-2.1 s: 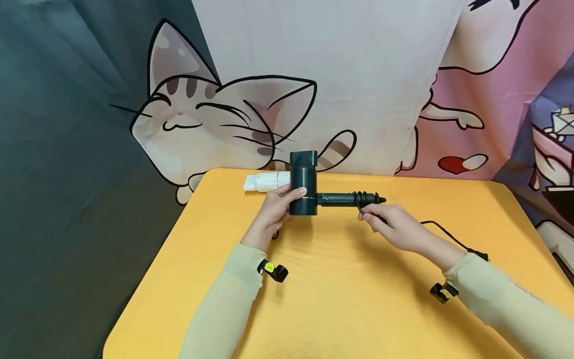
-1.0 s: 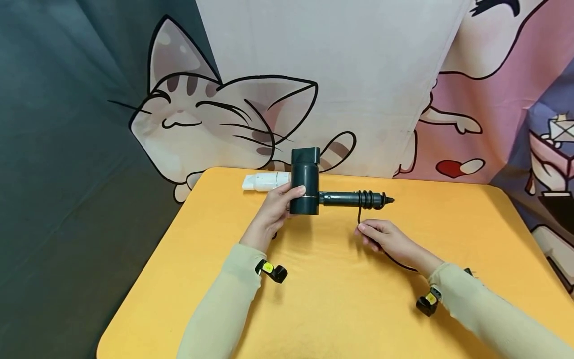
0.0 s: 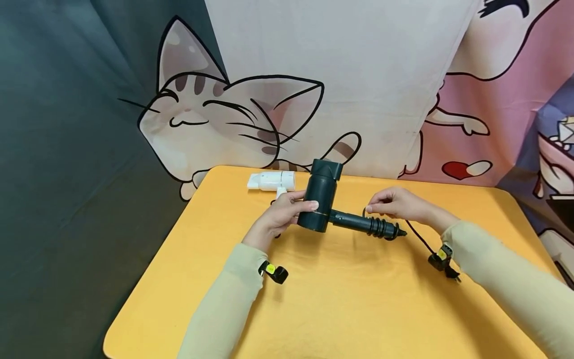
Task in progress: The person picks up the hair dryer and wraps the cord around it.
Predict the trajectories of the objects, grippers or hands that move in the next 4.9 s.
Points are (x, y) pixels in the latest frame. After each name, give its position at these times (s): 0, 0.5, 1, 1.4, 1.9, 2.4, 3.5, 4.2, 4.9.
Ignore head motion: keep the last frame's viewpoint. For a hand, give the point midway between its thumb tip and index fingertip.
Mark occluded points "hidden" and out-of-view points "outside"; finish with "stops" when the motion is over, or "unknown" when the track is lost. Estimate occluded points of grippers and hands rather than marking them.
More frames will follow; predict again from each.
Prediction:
dark green hair dryer with cord: (330, 210) (327, 210) (322, 200) (321, 195) (323, 198) (325, 203) (328, 209) (325, 207) (321, 198)
left hand: (316, 199) (315, 198) (310, 188) (309, 184) (311, 188) (312, 192) (316, 196) (313, 194) (310, 186)
right hand: (368, 212) (365, 209) (360, 210) (356, 221) (356, 229) (361, 225) (365, 205) (361, 205) (353, 215)

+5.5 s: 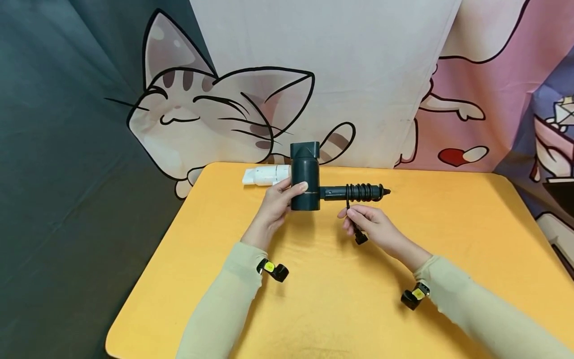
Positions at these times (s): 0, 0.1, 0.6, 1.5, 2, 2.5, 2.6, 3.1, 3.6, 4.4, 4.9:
dark green hair dryer with cord: (317, 190) (318, 190) (321, 190) (328, 216) (328, 222) (327, 224) (328, 225) (330, 224) (333, 223) (339, 205) (353, 182)
left hand: (304, 180) (304, 180) (306, 179) (316, 201) (320, 204) (321, 207) (322, 207) (327, 208) (331, 207) (330, 182) (293, 183)
right hand: (344, 215) (343, 216) (345, 220) (356, 234) (352, 236) (346, 244) (347, 246) (345, 247) (346, 251) (347, 237) (353, 210)

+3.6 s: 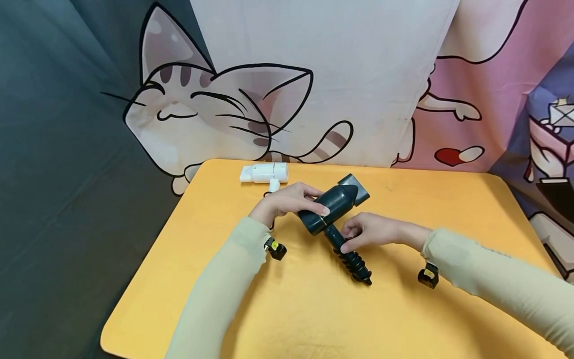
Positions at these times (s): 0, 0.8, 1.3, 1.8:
dark green hair dryer with cord: (330, 221) (336, 204) (350, 181) hidden
left hand: (328, 205) (327, 180) (290, 180) unknown
right hand: (342, 248) (344, 235) (350, 208) unknown

